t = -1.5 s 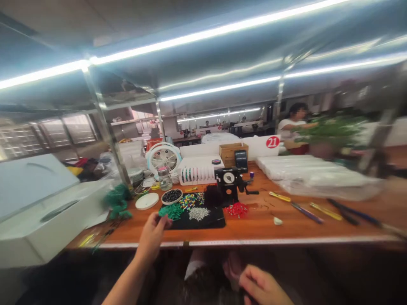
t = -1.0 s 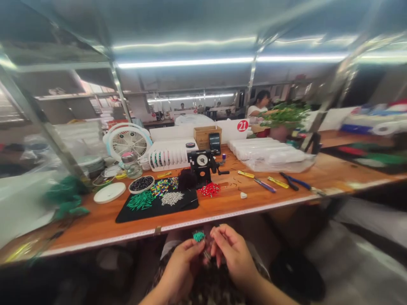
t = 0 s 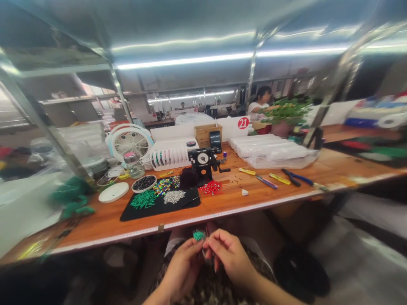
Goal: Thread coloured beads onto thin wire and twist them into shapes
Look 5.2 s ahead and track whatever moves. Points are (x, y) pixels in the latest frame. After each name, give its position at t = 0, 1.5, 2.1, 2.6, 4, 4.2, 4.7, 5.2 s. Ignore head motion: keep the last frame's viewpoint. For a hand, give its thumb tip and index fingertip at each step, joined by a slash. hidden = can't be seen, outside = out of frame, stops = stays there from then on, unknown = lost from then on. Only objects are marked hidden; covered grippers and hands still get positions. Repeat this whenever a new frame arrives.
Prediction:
bunch of green bead pieces: (199, 235) (196, 238) (198, 242) (199, 245) (191, 237) (191, 237) (194, 241) (192, 249)
left hand: (206, 241)/(206, 248) (203, 243)/(197, 254) (205, 243)/(201, 251) (211, 248)/(210, 258) (200, 242)/(192, 263) (200, 242)/(192, 263) (204, 243)/(199, 252) (210, 250)/(208, 252)
right hand: (209, 237)/(207, 248) (208, 242)/(212, 254) (208, 260)/(210, 271) (207, 240)/(209, 251) (212, 257)/(212, 259) (211, 257)/(212, 260) (204, 246)/(209, 254) (210, 248)/(213, 256)

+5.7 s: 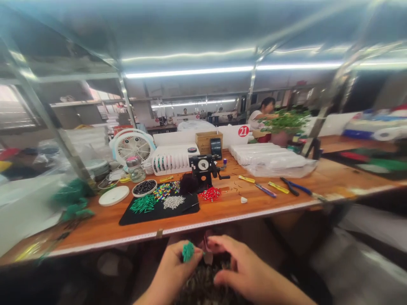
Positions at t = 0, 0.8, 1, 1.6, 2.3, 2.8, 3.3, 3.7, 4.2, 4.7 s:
bunch of green bead pieces: (188, 251) (171, 242) (189, 251) (124, 236) (141, 218) (143, 218) (178, 257) (178, 257) (180, 256) (182, 252)
left hand: (202, 250)/(195, 259) (185, 237)/(185, 242) (204, 248)/(201, 257) (146, 224)/(145, 237) (142, 222)/(149, 220) (146, 218)/(149, 217) (198, 249)/(197, 263) (200, 250)/(198, 266) (200, 249)/(198, 263) (200, 249)/(197, 262)
right hand: (220, 267)/(213, 247) (212, 255)/(215, 265) (205, 260)/(209, 270) (226, 271)/(227, 283) (201, 280)/(210, 285) (202, 272)/(208, 278) (202, 251)/(206, 262) (202, 253)/(203, 263) (199, 249)/(201, 261) (199, 258)/(205, 267)

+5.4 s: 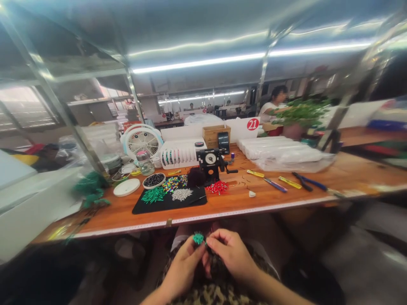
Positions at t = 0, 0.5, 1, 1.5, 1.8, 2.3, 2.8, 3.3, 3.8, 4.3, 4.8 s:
bunch of green bead pieces: (198, 239) (193, 235) (196, 239) (197, 240) (181, 231) (199, 241) (193, 236) (194, 237) (191, 236) (193, 237) (194, 242)
thin wire with green bead: (206, 241) (203, 247) (203, 243) (204, 250) (204, 246) (205, 240) (204, 241) (202, 245) (203, 246) (204, 243) (200, 244)
left hand: (209, 242)/(205, 254) (202, 237)/(199, 251) (203, 242)/(200, 249) (205, 243)/(201, 249) (195, 231)/(191, 240) (206, 246)/(206, 254) (203, 238)/(200, 253) (203, 241)/(198, 253) (200, 241)/(194, 263) (202, 239)/(196, 254) (208, 243)/(204, 248)
right hand: (206, 237)/(208, 246) (203, 253)/(205, 260) (205, 244)/(207, 253) (205, 253)/(204, 260) (209, 253)/(212, 263) (205, 238)/(206, 246) (207, 239)/(207, 248) (202, 253)/(204, 263) (206, 249)/(208, 258) (207, 241)/(209, 250) (202, 245)/(201, 250)

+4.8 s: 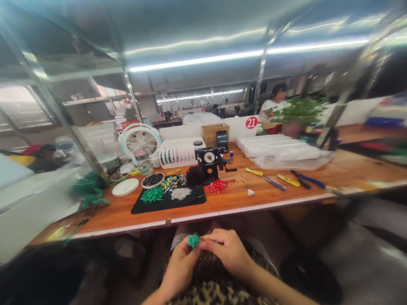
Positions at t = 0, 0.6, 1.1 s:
right hand: (202, 244)/(201, 248) (206, 235)/(206, 245) (204, 236)/(206, 244)

